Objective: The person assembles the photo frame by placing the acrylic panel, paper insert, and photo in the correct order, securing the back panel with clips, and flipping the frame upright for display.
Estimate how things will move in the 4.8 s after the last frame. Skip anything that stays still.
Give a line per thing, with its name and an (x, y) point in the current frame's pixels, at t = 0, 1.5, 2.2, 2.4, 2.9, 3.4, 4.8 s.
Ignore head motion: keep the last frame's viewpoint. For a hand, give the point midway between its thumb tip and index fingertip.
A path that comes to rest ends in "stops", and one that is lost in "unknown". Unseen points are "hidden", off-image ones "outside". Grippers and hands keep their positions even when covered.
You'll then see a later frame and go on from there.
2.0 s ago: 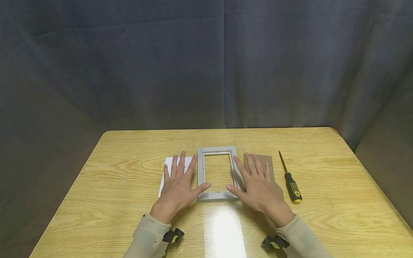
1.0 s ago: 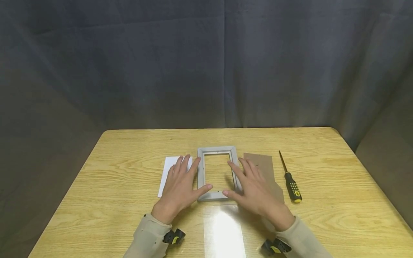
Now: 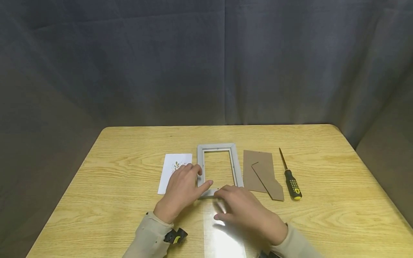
clear acrylic panel: (224, 229) (226, 228) (225, 223) (227, 214) (233, 196) (238, 182) (229, 156)
left hand: (207, 177) (208, 177) (206, 172) (205, 170) (204, 168) (204, 169) (203, 175)
right hand: (215, 202) (219, 219) (219, 188) (224, 179) (233, 168) (239, 159) (236, 133)

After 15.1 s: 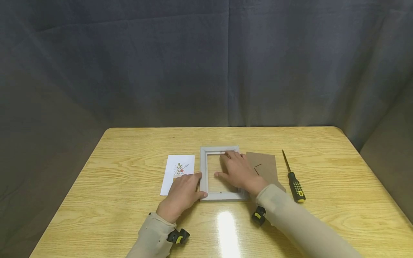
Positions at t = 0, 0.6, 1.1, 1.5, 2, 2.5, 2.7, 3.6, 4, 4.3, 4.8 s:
left hand: (206, 182) (206, 184) (207, 176) (208, 173) (209, 174) (207, 172) (202, 170) (193, 175) (193, 177) (192, 175) (187, 172)
right hand: (218, 163) (219, 164) (220, 158) (223, 161) (226, 163) (227, 165) (227, 165) (225, 168) stops

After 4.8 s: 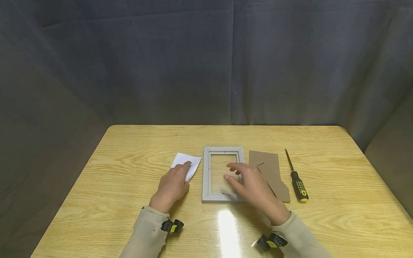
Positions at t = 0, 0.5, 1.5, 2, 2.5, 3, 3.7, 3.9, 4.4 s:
white photo card with floral print: (183, 171) (185, 165) (195, 161) (200, 160) (201, 160) (210, 165) (218, 171) stops
left hand: (190, 170) (186, 163) (187, 153) (193, 154) (193, 151) (202, 155) (209, 163) (208, 163) (208, 168)
right hand: (225, 168) (225, 168) (228, 166) (232, 163) stops

